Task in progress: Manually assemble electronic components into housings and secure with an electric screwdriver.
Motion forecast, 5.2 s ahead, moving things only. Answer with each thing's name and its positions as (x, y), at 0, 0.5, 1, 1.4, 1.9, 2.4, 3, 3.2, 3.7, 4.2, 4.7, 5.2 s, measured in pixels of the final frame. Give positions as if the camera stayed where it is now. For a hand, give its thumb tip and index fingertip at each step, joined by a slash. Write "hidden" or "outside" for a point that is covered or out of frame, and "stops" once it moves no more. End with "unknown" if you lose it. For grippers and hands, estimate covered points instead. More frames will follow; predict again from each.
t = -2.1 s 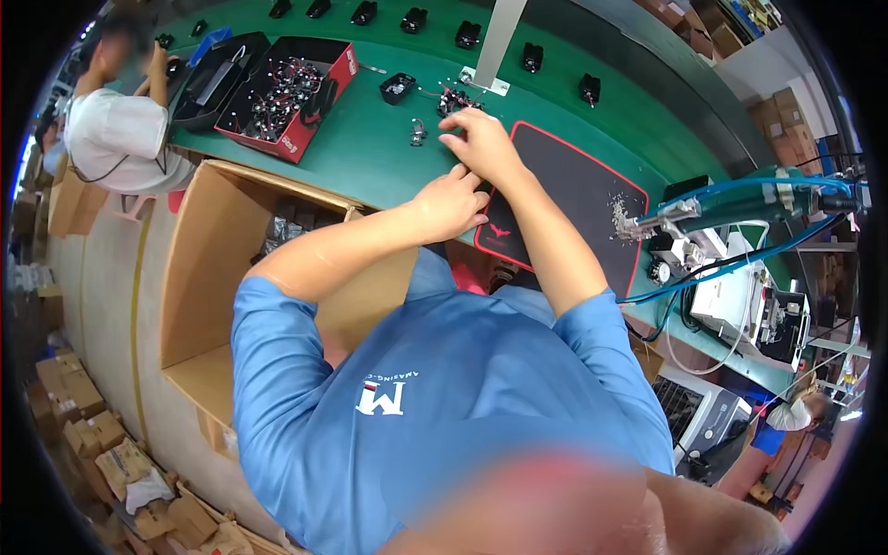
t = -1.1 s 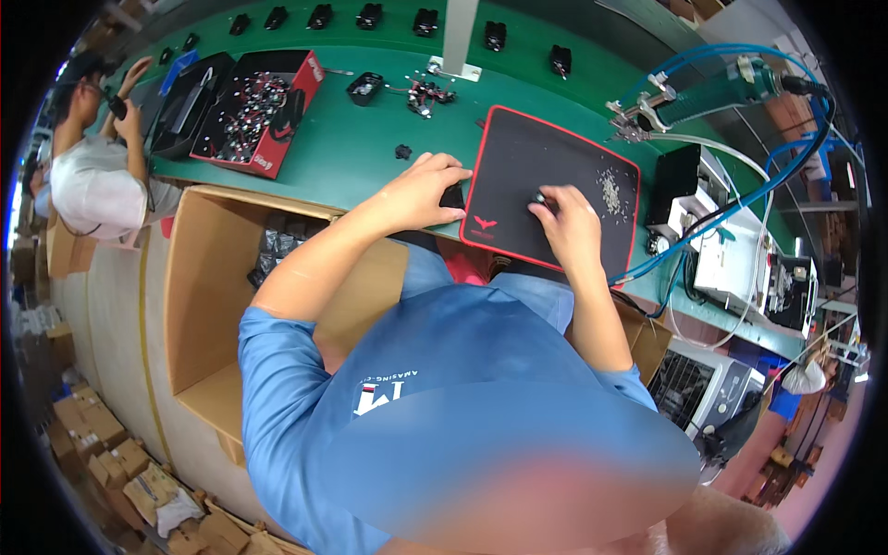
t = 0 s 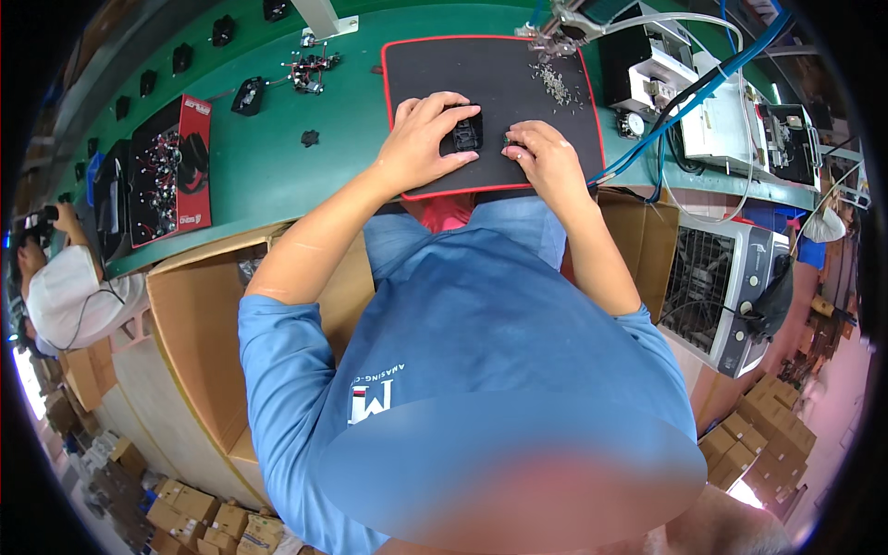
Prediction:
small wired circuit board: (509, 142) (472, 139) stops
green electric screwdriver: (590, 11) (590, 11) (590, 11) (643, 23) (554, 52) (550, 54) (562, 36) (558, 32) (563, 21) (533, 36) (526, 40) (519, 45)
left hand: (468, 159)/(476, 110) (471, 157)/(474, 108) (466, 158)/(471, 104) (467, 153)/(469, 121) (470, 154)/(461, 133) (469, 154)/(459, 133) (472, 158)/(462, 104) stops
right hand: (511, 150)/(513, 137) (478, 147)/(476, 136) (482, 157)/(480, 142) (742, 9)/outside (622, 52)/(512, 9) (604, 60)/(510, 13) (693, 31)/outside (653, 23)/outside outside (617, 26)/outside (602, 32)/outside (595, 42)/outside

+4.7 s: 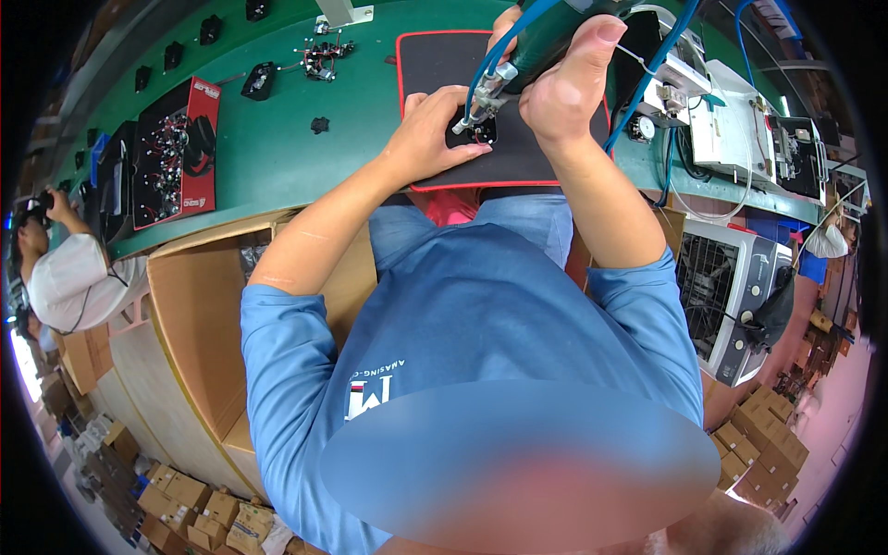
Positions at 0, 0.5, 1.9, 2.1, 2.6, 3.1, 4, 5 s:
black plastic housing: (479, 125) (480, 129) (478, 131) (478, 131) (479, 131) (480, 131) (473, 128) outside
green electric screwdriver: (547, 36) (540, 40) (560, 38) (569, 36) (568, 37) (560, 41) (545, 48) outside
left hand: (482, 152)/(477, 99) (481, 154)/(477, 101) (477, 142)/(466, 130) (477, 138)/(468, 127) (474, 138)/(471, 127) (483, 162)/(480, 94) (483, 153)/(475, 103) outside
right hand: (621, 33)/outside (614, 42)/outside (643, 39)/outside (664, 40)/outside (652, 43)/outside (633, 41)/outside (634, 52)/outside (596, 135)/(605, 109)

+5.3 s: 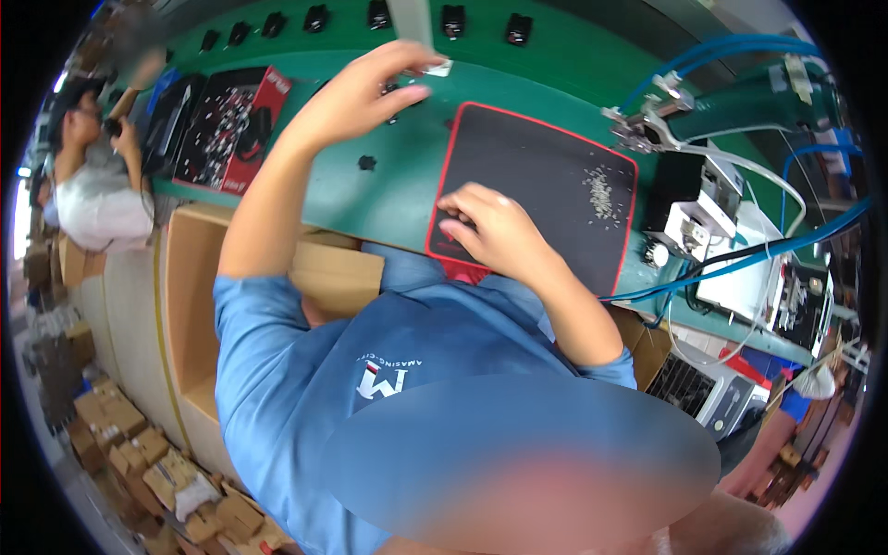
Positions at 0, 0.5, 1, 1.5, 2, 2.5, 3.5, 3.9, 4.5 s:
black plastic housing: hidden (257, 282) (257, 282) (257, 282) (257, 282) (251, 284) (484, 210) (489, 216) (492, 215)
small wired circuit board: hidden hidden hidden hidden (429, 57) (518, 208) (509, 230) (492, 226) (491, 224)
small black star-shaped piece: (366, 162) (358, 147) hidden hidden hidden hidden hidden hidden hidden
left hand: (420, 92)/(440, 61) (246, 306)/(240, 288) (271, 313)/(265, 296) (285, 305)/(282, 295) (267, 290)/(253, 288) (262, 280)/(242, 277) (482, 236)/(497, 182) (486, 241)/(503, 192) (491, 243)/(504, 189)
right hand: (450, 227)/(450, 208) (366, 154)/(364, 141) (411, 58)/(410, 54) (436, 45)/(437, 43) (426, 44)/(426, 40) (522, 212)/(518, 201) (504, 237)/(511, 222) (492, 237)/(496, 226) (523, 254)/(532, 227)

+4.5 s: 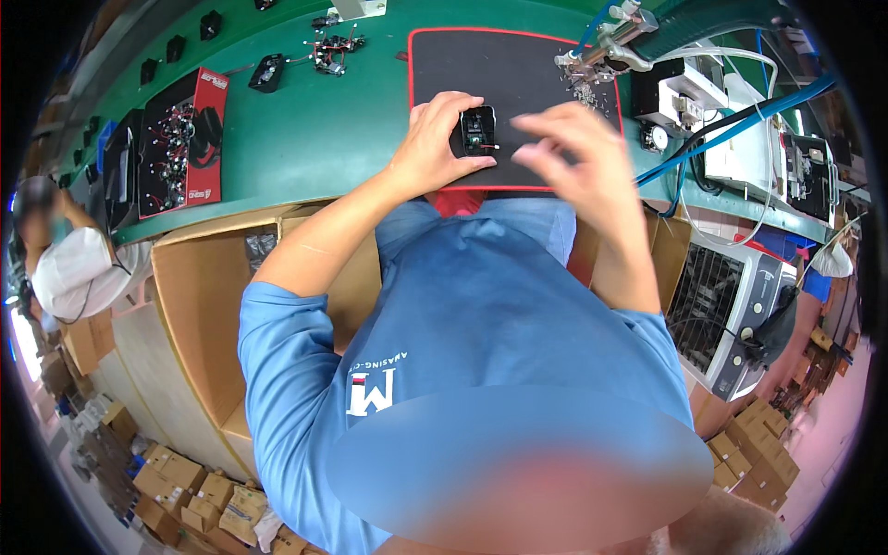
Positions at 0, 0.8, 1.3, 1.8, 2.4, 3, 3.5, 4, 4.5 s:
green electric screwdriver: (680, 17) (610, 59) (596, 57) (604, 53) (558, 44) (623, 28) (555, 45) (617, 29) (562, 42)
left hand: (484, 162)/(482, 102) (492, 162)/(482, 122) (495, 162)/(479, 134) (492, 160)/(479, 127) (492, 164)/(478, 114) (492, 164)/(481, 99) (492, 165)/(478, 114) (493, 166)/(483, 103) (495, 162)/(481, 111)
right hand: (524, 158)/(525, 128) (740, 78)/outside (682, 84)/outside (727, 67)/outside (649, 46)/outside unknown

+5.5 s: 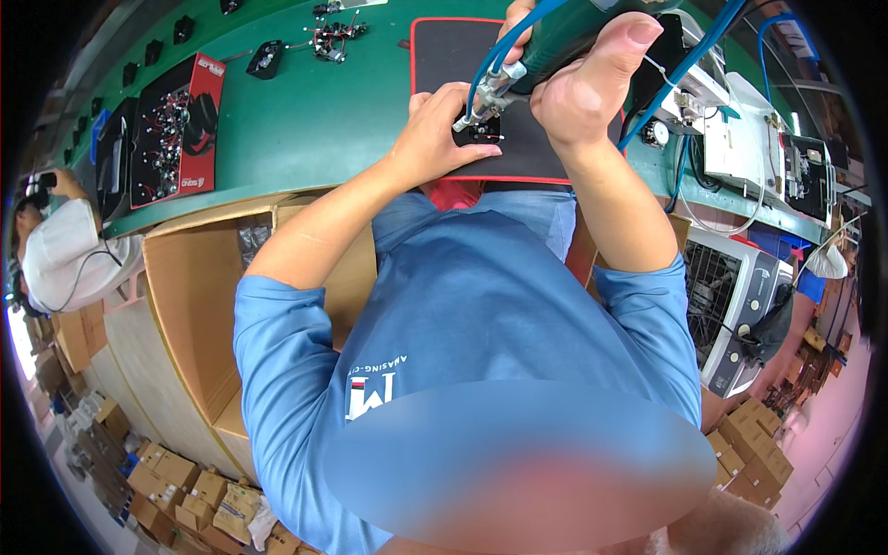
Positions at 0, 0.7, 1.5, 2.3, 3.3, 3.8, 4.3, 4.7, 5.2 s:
green electric screwdriver: (565, 35) (557, 37) (552, 42) (566, 37) (596, 32) (587, 30) (582, 34) (589, 28) (596, 20)
left hand: (494, 157)/(478, 103) (492, 157)/(478, 103) (493, 154)/(481, 106) (492, 155)/(477, 115) (481, 135)/(471, 122) stops
right hand: (690, 42)/outside (660, 38)/outside (647, 39)/outside (666, 38)/outside (710, 55)/outside (721, 46)/outside (683, 43)/outside (698, 39)/outside (687, 43)/outside

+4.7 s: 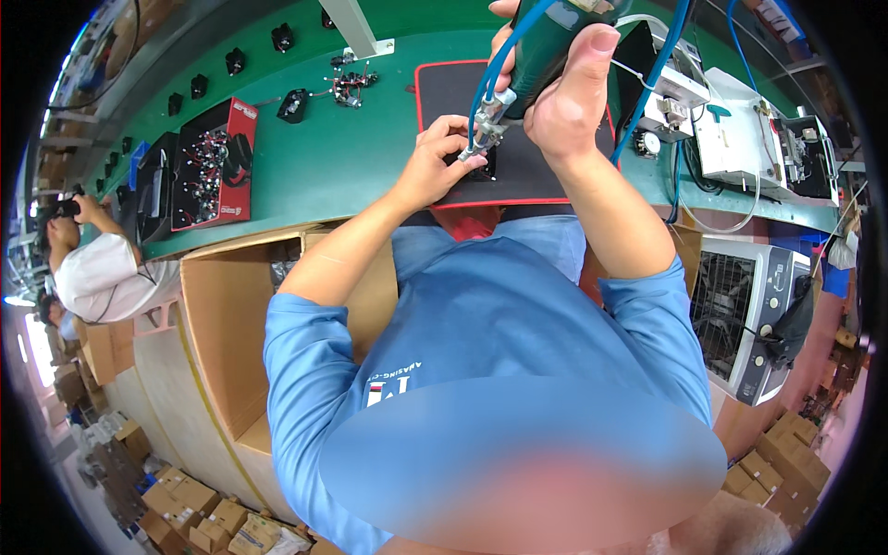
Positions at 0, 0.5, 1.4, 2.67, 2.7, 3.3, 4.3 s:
green electric screwdriver: (544, 53) (543, 44) (572, 23) (622, 32) (620, 32) (611, 34) (646, 13)
left hand: (482, 164)/(475, 154) (483, 164)/(479, 152) (491, 161)/(488, 152) (620, 102)/(608, 71) (621, 102)/(607, 71) (619, 100)/(604, 54) (632, 99)/(610, 49)
right hand: (629, 35)/outside (613, 40)/(490, 12) (651, 37)/outside (548, 130)/(562, 127) (549, 130)/(562, 128) (559, 128)/(573, 124) (566, 127)/(581, 110)

